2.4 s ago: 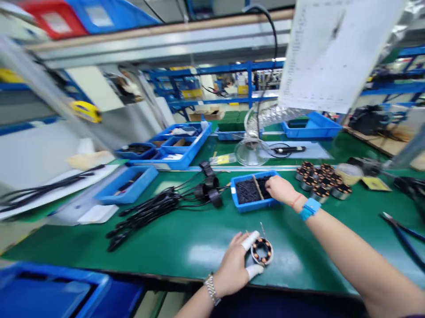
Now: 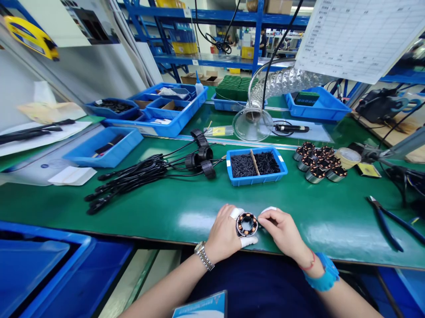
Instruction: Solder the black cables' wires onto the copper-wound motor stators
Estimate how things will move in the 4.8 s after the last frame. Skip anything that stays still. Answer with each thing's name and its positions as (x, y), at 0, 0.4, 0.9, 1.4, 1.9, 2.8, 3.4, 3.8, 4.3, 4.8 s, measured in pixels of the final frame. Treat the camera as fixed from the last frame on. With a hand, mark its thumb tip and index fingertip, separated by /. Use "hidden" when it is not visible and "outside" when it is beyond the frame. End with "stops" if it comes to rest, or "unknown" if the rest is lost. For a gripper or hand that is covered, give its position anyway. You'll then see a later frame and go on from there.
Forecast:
left hand: (256, 242)/(246, 218) (256, 239)/(248, 219) (232, 224)/(235, 218) (239, 213)/(238, 214) (225, 215)/(230, 211) (218, 214)/(217, 216) (219, 213)/(218, 217) (221, 214)/(219, 216) (233, 232)/(235, 232) (232, 231)/(226, 238)
right hand: (260, 220)/(259, 225) (262, 238)/(254, 226) (251, 244)/(254, 208) (243, 243)/(245, 216) (243, 242)/(245, 217) (238, 241)/(247, 226) (239, 241)/(247, 225) (239, 241)/(247, 225) stops

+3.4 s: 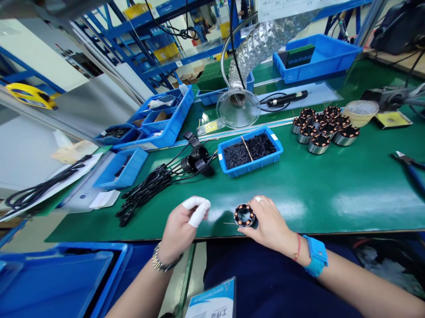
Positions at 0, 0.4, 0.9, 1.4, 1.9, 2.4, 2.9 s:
left hand: (211, 208)/(213, 212) (213, 208)/(214, 210) (231, 223)/(233, 222) (225, 222)/(222, 229) (231, 222)/(226, 234) (231, 225)/(233, 224) (236, 226)/(236, 208)

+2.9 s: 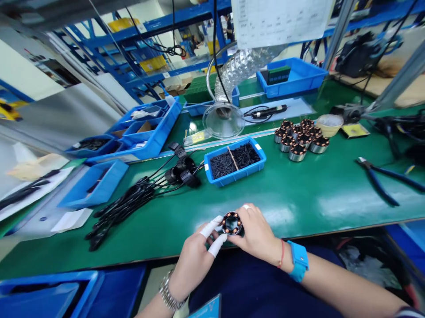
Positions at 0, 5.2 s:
left hand: (222, 235)/(223, 217) (235, 230)/(238, 218)
right hand: (228, 237)/(235, 219) (280, 203)/(270, 205)

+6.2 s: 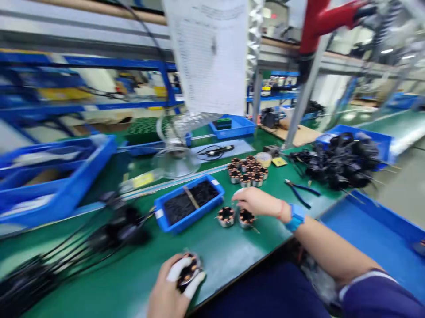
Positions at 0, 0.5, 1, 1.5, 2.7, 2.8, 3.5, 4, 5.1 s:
left hand: (196, 278)/(191, 261) (203, 284)/(190, 254) (204, 282)/(190, 252) (202, 282)/(191, 252) (202, 283)/(192, 252) (201, 283)/(192, 252) (207, 287)/(194, 252) (209, 288)/(196, 252) (202, 283)/(193, 250)
right hand: (236, 206)/(230, 204) (197, 199)/(196, 201) (200, 197)/(200, 199) (202, 217)/(200, 223) (212, 250)/(212, 255) (212, 251)/(212, 255) (208, 261)/(206, 267) (209, 262)/(208, 262) (215, 274)/(202, 261)

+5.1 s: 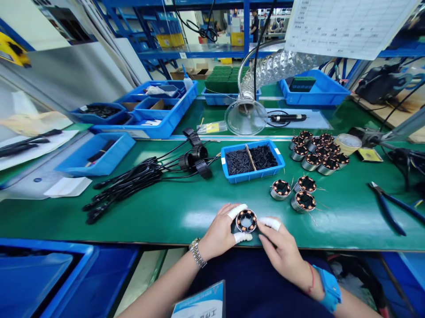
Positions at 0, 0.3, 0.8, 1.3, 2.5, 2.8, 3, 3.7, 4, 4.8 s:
left hand: (251, 237)/(248, 206) (234, 222)/(239, 211) (229, 212)/(234, 207) (231, 208)/(234, 210) (233, 227)/(242, 219) (230, 224)/(235, 223) (229, 221)/(231, 220) (214, 213)/(215, 207) (230, 220)/(232, 217) (236, 227)/(238, 227)
right hand: (264, 238)/(257, 221) (251, 242)/(253, 206) (242, 240)/(243, 214) (242, 240)/(244, 215) (242, 240)/(246, 214) (241, 241)/(245, 216) (241, 241)/(245, 216) (241, 239)/(247, 218) (241, 239)/(247, 217) (240, 234)/(248, 220)

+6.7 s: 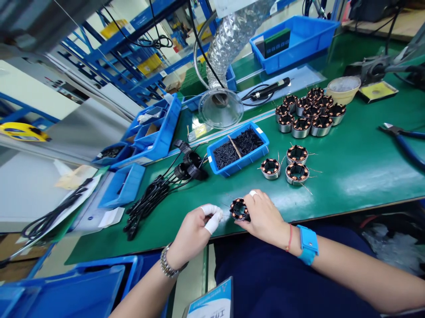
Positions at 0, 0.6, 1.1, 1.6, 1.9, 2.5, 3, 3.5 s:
copper-wound motor stator: (240, 209) (240, 215) (358, 131) (337, 124) (324, 121) (315, 117) stops
copper-wound motor stator: (297, 174) (297, 174) (297, 174) (297, 174) (297, 174) (297, 174) (255, 202) (256, 199)
left hand: (223, 214)/(222, 222) (210, 217)/(209, 207) (229, 214)/(229, 207) (230, 214)/(230, 207) (230, 214)/(230, 207) (231, 215)/(231, 208) (256, 223)/(245, 193) (256, 212)/(246, 189)
right hand: (238, 221)/(243, 206) (238, 229)/(244, 205) (342, 140)/(356, 126) (325, 135)/(341, 121) (315, 130)/(330, 120) (314, 175)/(306, 163) (279, 195)/(269, 193) (243, 149)/(243, 144)

